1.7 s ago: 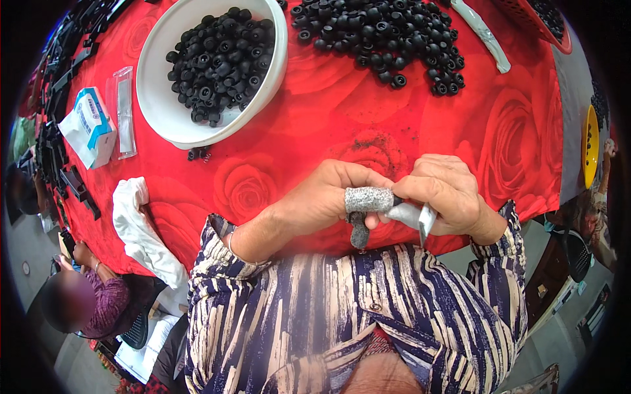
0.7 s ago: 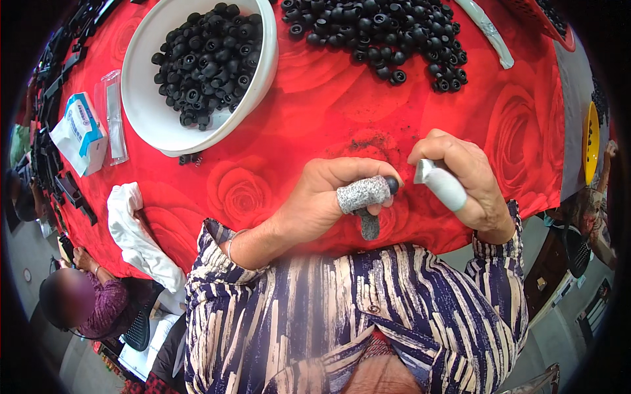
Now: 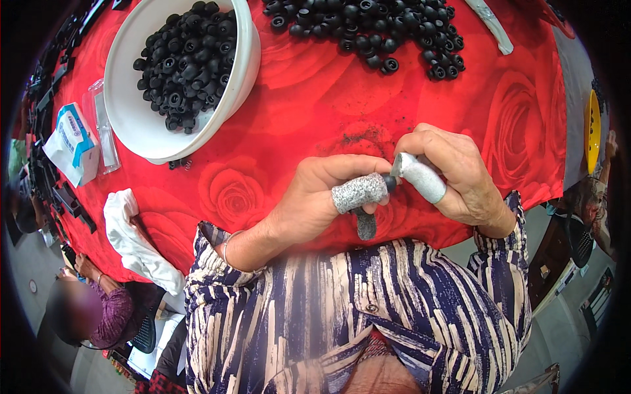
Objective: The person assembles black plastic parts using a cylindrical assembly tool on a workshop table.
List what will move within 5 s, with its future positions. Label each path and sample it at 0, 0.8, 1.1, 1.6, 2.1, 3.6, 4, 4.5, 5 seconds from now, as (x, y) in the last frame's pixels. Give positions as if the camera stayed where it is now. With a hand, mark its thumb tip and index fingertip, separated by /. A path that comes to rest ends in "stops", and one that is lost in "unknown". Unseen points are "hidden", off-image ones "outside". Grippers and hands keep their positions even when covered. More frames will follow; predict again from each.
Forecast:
metal hand tool with wrapped handle: (399, 165) (391, 218) (402, 156) (395, 156) (395, 159) (360, 49) (355, 118) (422, 107) (403, 175)
small black plastic knob: (389, 183) (379, 161) (382, 169) (383, 169) (385, 173) hidden hidden hidden hidden
handful of black plastic knobs: hidden hidden hidden hidden hidden (395, 18) (378, 60) (382, 109) (382, 109)
left hand: (374, 187)/(391, 168) (360, 168)/(382, 152) (365, 174)/(387, 160) (366, 175)/(386, 155) (368, 177)/(388, 159) (180, 100)/(156, 74) (207, 92)/(188, 61) (317, 129)/(308, 105) (349, 153)/(350, 116)
right hand: (402, 179)/(402, 156) (399, 207)/(403, 186) (405, 161)/(403, 141) (399, 170)/(397, 146) (400, 174)/(399, 147) (383, 45)/(379, 19) (371, 100)/(353, 74) (421, 105)/(418, 84) (364, 187)/(363, 152)

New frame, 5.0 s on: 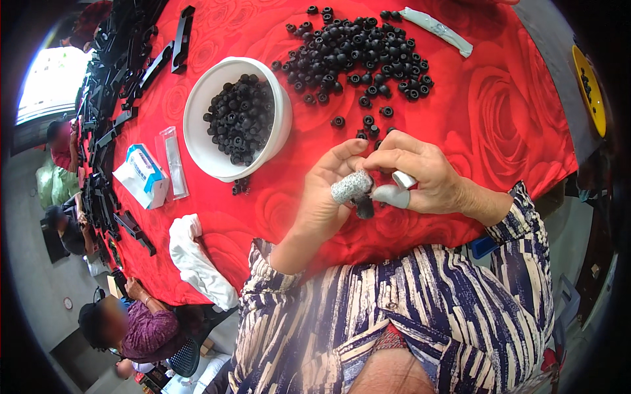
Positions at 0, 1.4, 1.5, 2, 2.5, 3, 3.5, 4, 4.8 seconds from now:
metal hand tool with wrapped handle: (403, 179) (419, 213) (422, 218) (428, 232) (420, 159) (395, 174) (395, 177) (397, 195) (395, 170)
small black plastic knob: (369, 182) hidden hidden hidden (385, 187) (390, 189) (390, 190) (387, 184) (389, 181)
left hand: (362, 171)/(362, 146) (376, 198)/(388, 190) (379, 203)/(391, 194) (386, 206)/(400, 200) (381, 193)/(392, 182) (384, 195)/(395, 181) (378, 194)/(392, 179) (374, 189)/(389, 176) (375, 185)/(389, 171)
right hand: (377, 195)/(368, 166) (391, 209)/(384, 187) (394, 212)/(387, 192) (408, 212)/(395, 194) (410, 185)/(400, 157) (405, 181)/(397, 165) (401, 182)/(396, 169) (405, 201)/(399, 186) (401, 177)/(399, 162)

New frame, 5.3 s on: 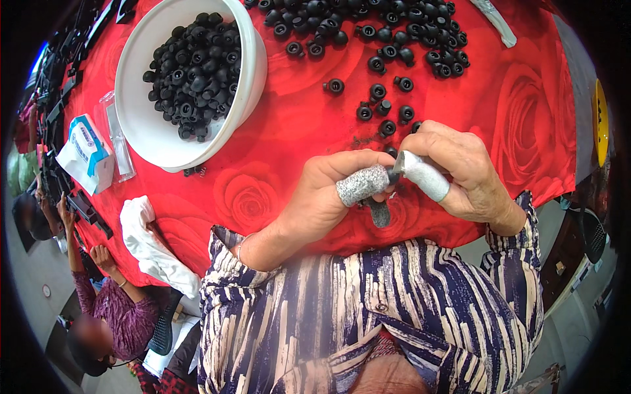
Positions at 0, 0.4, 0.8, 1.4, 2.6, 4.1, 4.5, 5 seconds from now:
metal hand tool with wrapped handle: (400, 164) (432, 153) (406, 219) (418, 231) (399, 166) (399, 167) (405, 191) (427, 252)
small black plastic knob: (391, 175) (383, 167) (387, 169) (394, 173) (390, 174) (391, 177) (395, 179) (401, 199)
left hand: (374, 178)/(393, 160) (373, 170)/(389, 153) (380, 189)/(398, 173) (378, 178)/(396, 167) (378, 178)/(395, 164) (376, 180)/(396, 166) (385, 181)/(400, 169) (389, 209)/(399, 193)
right hand: (408, 175)/(405, 154) (411, 190)/(414, 152) (400, 197)/(399, 175) (401, 195)/(401, 183) (405, 178)/(399, 155) (404, 177)/(400, 156) (393, 197)/(396, 156) (410, 210)/(417, 210)

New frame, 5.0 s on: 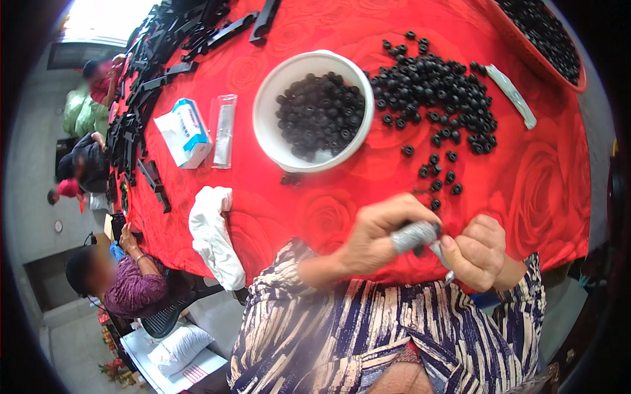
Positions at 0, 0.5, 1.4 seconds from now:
metal hand tool with wrapped handle: (450, 276) (486, 227) (469, 225)
small black plastic knob: (436, 204) (436, 204) (455, 208)
left hand: (428, 236)/(436, 226) (361, 161)/(362, 144) (441, 206)/(449, 206)
right hand: (442, 245)/(447, 239) (470, 198)/(481, 186) (447, 221)/(454, 197)

